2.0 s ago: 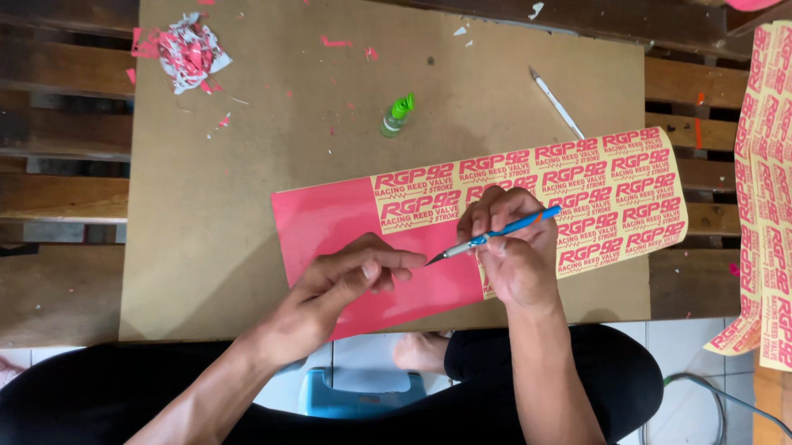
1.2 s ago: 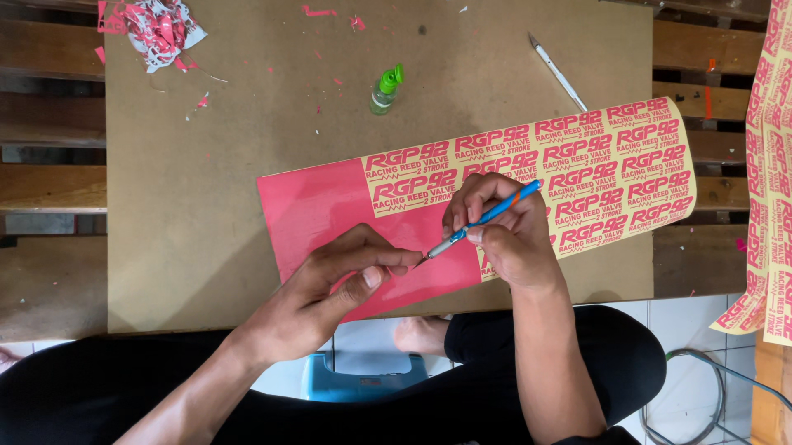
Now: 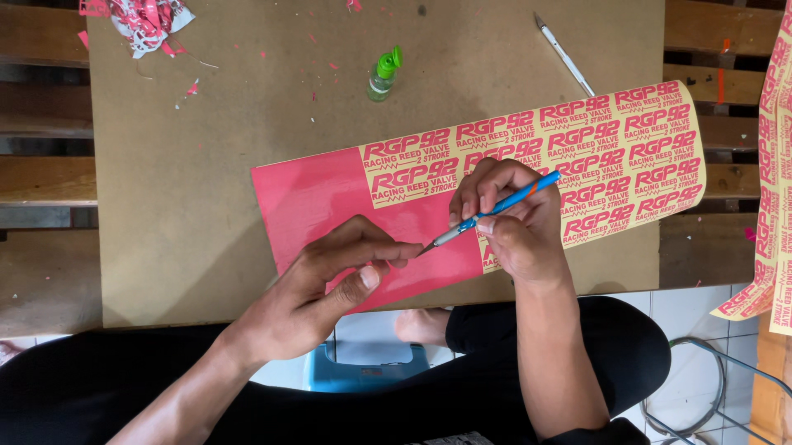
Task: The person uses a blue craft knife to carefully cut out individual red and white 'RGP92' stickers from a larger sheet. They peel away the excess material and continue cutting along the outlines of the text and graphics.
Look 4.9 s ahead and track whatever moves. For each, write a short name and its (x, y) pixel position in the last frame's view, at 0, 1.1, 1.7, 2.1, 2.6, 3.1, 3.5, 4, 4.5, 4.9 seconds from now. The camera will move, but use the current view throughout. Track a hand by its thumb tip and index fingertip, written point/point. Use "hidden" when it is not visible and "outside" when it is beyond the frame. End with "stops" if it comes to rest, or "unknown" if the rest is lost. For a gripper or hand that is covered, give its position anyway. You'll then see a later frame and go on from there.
blue craft knife: (490, 211) (491, 209) (481, 211) (476, 219) (473, 221) (460, 239) (451, 250) (459, 230) (405, 203) (272, 168)
tiny vinyl scrap: hidden hidden (407, 217) (412, 220) (412, 227) (396, 247) (391, 262) (374, 248) (234, 171) (210, 165)
left hand: (376, 271)/(414, 252) (377, 274)/(414, 255) (364, 274)/(398, 214) (374, 285)/(401, 219) (346, 272)/(398, 231) (372, 252)/(376, 242) (384, 267)/(386, 260) (361, 249)/(365, 250) (217, 179)/(202, 170) (196, 171)/(180, 166)
right hand: (476, 220)/(484, 210) (471, 218)/(482, 209) (427, 216)/(430, 219) (414, 224)/(421, 222) (413, 224)/(423, 228) (400, 247)/(406, 247) (394, 260)/(402, 263) (409, 238)/(404, 245) (380, 199)/(381, 194) (266, 168)/(277, 160)

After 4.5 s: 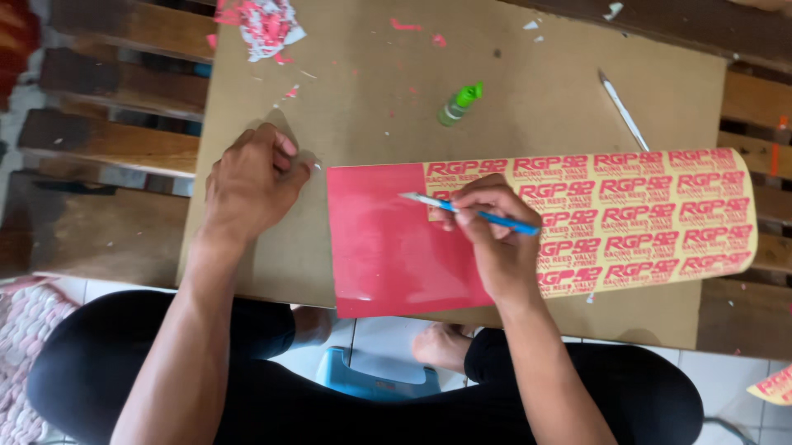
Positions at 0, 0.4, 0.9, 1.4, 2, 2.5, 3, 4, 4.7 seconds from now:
blue craft knife: (475, 214) (355, 167) (350, 170) (347, 171) (304, 41) (341, 45) (471, 160) (594, 202) (598, 202)
small bottle with green cap: (459, 105) (459, 105) (459, 105) (459, 105) (459, 105) (459, 105) (459, 105) (463, 99) (468, 56)
tiny vinyl scrap: (317, 166) (297, 158) (296, 159) (290, 157) hidden hidden hidden hidden hidden
left hand: (302, 170)/(291, 160) (285, 161)/(272, 155) (283, 161)/(270, 152) (274, 159)/(261, 147) (271, 161)/(258, 146) (267, 158)/(255, 143) (309, 158)/(298, 137) (486, 100)/(481, 76) (467, 52)/(479, 36)
right hand: (454, 206)/(453, 203) (349, 167)/(360, 161) (343, 167)/(354, 165) (341, 169)/(349, 168) (293, 38)/(302, 32) (328, 43)/(341, 39) (476, 147)/(443, 141) (576, 187)/(570, 189) (583, 188)/(579, 191)

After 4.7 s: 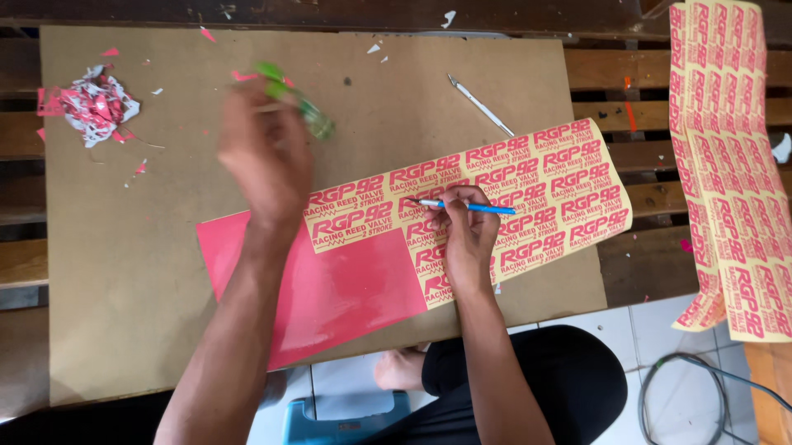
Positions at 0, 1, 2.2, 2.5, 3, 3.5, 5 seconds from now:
blue craft knife: (463, 205) (437, 218) (441, 215) (444, 217) (470, 225) (493, 212) (421, 212)
red and yellow RGP92 sticker sheet: (424, 235) (415, 240) (420, 245) (418, 245) (417, 245) (402, 250) (378, 237)
small bottle with green cap: (297, 101) (331, 135) stops
left hand: (277, 104)/(279, 88) (415, 291)/(370, 241) (437, 289)/(385, 229) (381, 296)/(330, 245) (393, 306)/(362, 247) (290, 291)/(237, 248) (369, 297)/(365, 257)
right hand: (446, 196)/(444, 199) (427, 208)/(417, 208) (428, 202)/(416, 206) (429, 207)/(420, 210) (460, 212)/(441, 203) (493, 204)/(469, 195) (386, 222)/(401, 219)

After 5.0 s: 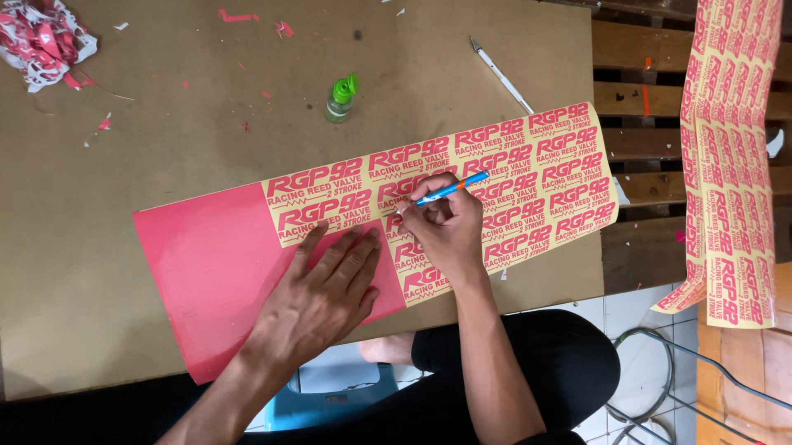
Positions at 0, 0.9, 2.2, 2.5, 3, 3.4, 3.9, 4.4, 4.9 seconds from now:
left hand: (380, 286)/(377, 243) (377, 282)/(376, 243) (381, 282)/(387, 240) (379, 292)/(377, 247) (378, 295)/(374, 249) (372, 291)/(365, 253) (367, 285)/(357, 256) stops
right hand: (399, 203)/(417, 201) (398, 198)/(411, 198) (393, 206)/(407, 204) (404, 199)/(419, 195) (408, 199)/(423, 195) (415, 196)/(428, 192) (402, 209)/(416, 207) (393, 206)/(405, 206) (394, 206)/(405, 206)

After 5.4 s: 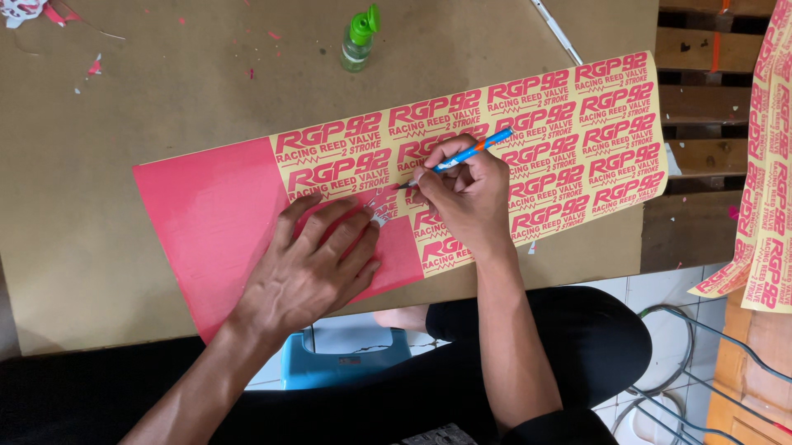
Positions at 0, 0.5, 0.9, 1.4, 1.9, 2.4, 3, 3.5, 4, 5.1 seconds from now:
blue craft knife: (454, 159) (451, 162) (461, 164) (449, 170) (447, 171) (443, 174) (441, 176) (437, 181) (441, 175) (469, 168)
right hand: (417, 169)/(429, 169) (410, 174)/(424, 172) (419, 174)/(437, 173) (415, 185)/(425, 181) (410, 188)/(421, 184) (407, 191)/(417, 190) (403, 193)/(415, 192) (403, 197)/(413, 198) (402, 191)/(415, 192) (421, 178)/(441, 176)

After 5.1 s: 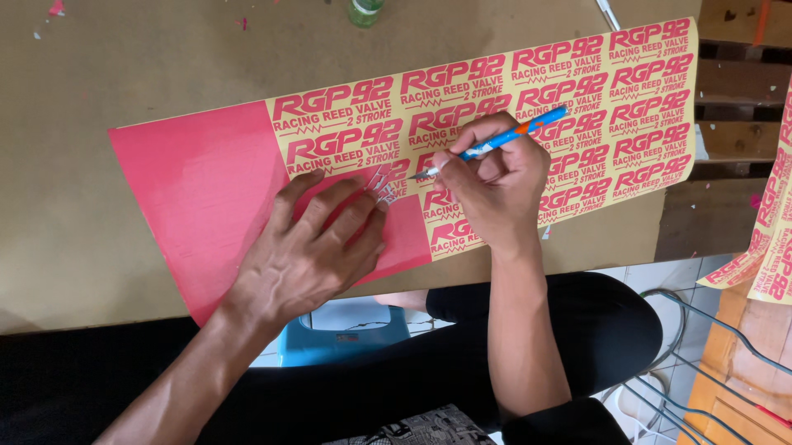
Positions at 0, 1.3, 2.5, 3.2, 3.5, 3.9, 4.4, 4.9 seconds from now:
blue craft knife: (490, 143) (463, 151) (456, 155) (460, 154) stops
right hand: (435, 153)/(458, 152) (425, 166)/(434, 162) (417, 172)/(428, 172) (426, 173)/(431, 167) (422, 166)/(432, 162) (421, 166)/(430, 162) (420, 164)/(431, 161) (422, 171)/(430, 166)

